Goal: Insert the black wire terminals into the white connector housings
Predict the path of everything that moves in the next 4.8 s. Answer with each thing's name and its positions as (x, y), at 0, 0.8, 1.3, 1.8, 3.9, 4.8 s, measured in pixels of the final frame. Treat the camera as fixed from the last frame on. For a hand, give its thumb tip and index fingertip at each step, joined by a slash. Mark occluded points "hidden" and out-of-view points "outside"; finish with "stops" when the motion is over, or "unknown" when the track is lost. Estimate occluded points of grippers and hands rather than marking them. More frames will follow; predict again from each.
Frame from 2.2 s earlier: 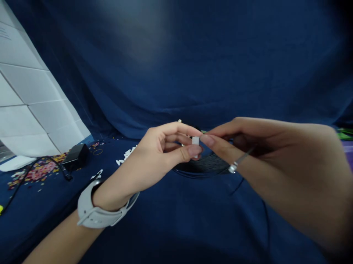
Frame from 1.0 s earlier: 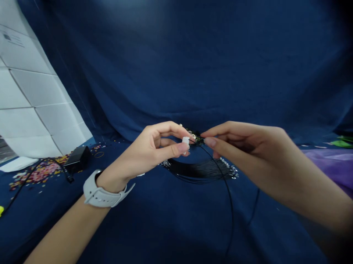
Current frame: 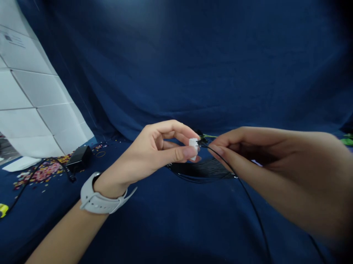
white connector housing: (193, 147) (195, 145) (196, 144) (184, 137) (185, 138) (187, 138)
black wire: (251, 202) (249, 203) (236, 189) (233, 183) (238, 184) (251, 187)
black wire: (207, 146) (208, 143) (205, 143) (244, 177) (251, 181) (270, 184)
left hand: (197, 151)/(201, 141) (199, 154)/(201, 138) (204, 157)/(205, 140) (188, 142)/(189, 131) (191, 140)/(192, 133) (193, 140)/(194, 129)
right hand: (209, 147)/(210, 160) (219, 141)/(212, 151) (211, 143)/(212, 158) (194, 143)/(190, 146) (188, 147)/(189, 152) (221, 137)/(221, 154)

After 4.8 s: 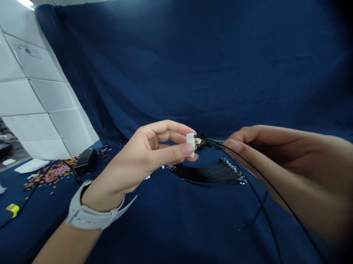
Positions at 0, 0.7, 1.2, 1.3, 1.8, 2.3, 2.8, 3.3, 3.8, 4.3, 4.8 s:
black wire: (256, 194) (263, 200) (259, 199) (258, 198) (260, 201) (260, 199) (263, 201) (250, 188) (246, 190) (244, 189) (239, 187)
black wire: (276, 191) (284, 195) (278, 198) (279, 198) (272, 200) (267, 199) (268, 201) (264, 189) (257, 190) (256, 190) (251, 189)
black wire: (266, 194) (219, 140) (219, 139) (220, 139) (220, 140) (219, 142) (214, 142) (269, 192) (262, 191) (262, 191) (258, 189)
left hand: (197, 146)/(198, 135) (199, 149)/(199, 136) (198, 151)/(198, 136) (198, 150)/(197, 136) (199, 149)/(198, 136) (202, 150)/(199, 137) (201, 153)/(205, 138) (195, 140)/(192, 130) (199, 147)/(199, 138) (197, 150)/(199, 139) (193, 150)/(196, 139)
right hand: (224, 143)/(225, 160) (227, 136)/(226, 155) (227, 140)/(224, 151) (227, 138)/(222, 150) (228, 139)/(223, 151) (227, 140)/(221, 152) (225, 141)/(219, 156) (190, 166)/(194, 167) (183, 178)/(185, 177) (182, 177)/(185, 176) (196, 146)/(198, 149)

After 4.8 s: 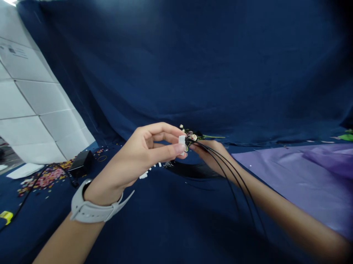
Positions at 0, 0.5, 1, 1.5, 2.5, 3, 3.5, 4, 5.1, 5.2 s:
white connector housing: (182, 142) (182, 140) (184, 141) (184, 144) (186, 145) (186, 145) (187, 146) (189, 146) (183, 146) (183, 145)
black wire: (228, 180) (233, 180) (219, 186) (228, 185) (237, 188) (241, 189) (241, 189) (249, 193) hidden hidden
black wire: (238, 181) (244, 180) (237, 186) (249, 187) (261, 190) (263, 189) (260, 189) (265, 195) hidden hidden
black wire: (244, 181) (250, 181) (248, 186) (262, 187) (270, 189) (271, 188) (269, 189) (271, 193) hidden hidden
black wire: hidden (193, 132) (195, 150) (195, 149) (195, 152) (195, 153) (194, 153) (194, 154) (237, 184) (239, 185)
left hand: (186, 147)/(188, 137) (188, 144)/(188, 134) (191, 142)/(189, 133) (193, 146)/(188, 135) (195, 147)/(188, 137) (197, 146)/(189, 139) (199, 150)/(192, 141) (202, 154)/(193, 141) (193, 150)/(188, 139) (192, 149)/(187, 139)
right hand: (191, 143)/(194, 145) (202, 138)/(190, 135) (195, 161)/(205, 167) (195, 161)/(201, 161) (200, 152)/(202, 164) unknown

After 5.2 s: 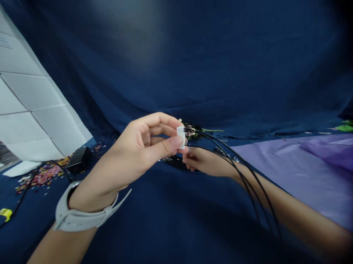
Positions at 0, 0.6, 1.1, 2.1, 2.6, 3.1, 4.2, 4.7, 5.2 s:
white connector housing: (181, 137) (176, 132) (179, 135) (184, 140) (190, 144) (187, 142) (182, 143) (179, 138) (175, 132)
black wire: (242, 177) (248, 179) (250, 181) (249, 184) (246, 186) (236, 187) (230, 183) (230, 172) hidden
black wire: hidden (249, 196) (195, 148) (193, 153) (196, 157) hidden (237, 186) (237, 177) hidden
black wire: hidden hidden hidden hidden hidden hidden hidden (192, 134) (186, 140)
left hand: (191, 141)/(186, 130) (187, 132)/(181, 124) (187, 134)/(183, 126) (195, 147)/(188, 132) (194, 151)/(192, 139) (191, 148)/(188, 136) (189, 145)/(187, 139) (190, 138)/(183, 133) (185, 131)/(177, 126)
right hand: (180, 163)/(183, 165) (191, 160)/(205, 167) (197, 155)/(197, 158) (200, 152)/(201, 163) (192, 157)/(212, 171) unknown

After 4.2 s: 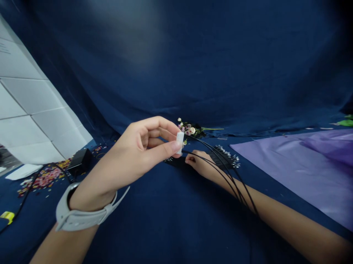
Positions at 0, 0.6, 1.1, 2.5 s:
white connector housing: (180, 142) (176, 137) (173, 132) (179, 132)
black wire: (227, 180) (227, 169) hidden (253, 169)
black wire: (234, 183) (234, 175) hidden (264, 179)
black wire: hidden (191, 133) (184, 139) (191, 143)
left hand: (187, 144)/(185, 138) (187, 137)/(181, 132) (182, 131)/(174, 126) (188, 130)/(183, 120)
right hand: (185, 160)/(187, 159) (188, 138)/(189, 137) (187, 148)/(190, 154) (189, 146)/(204, 158)

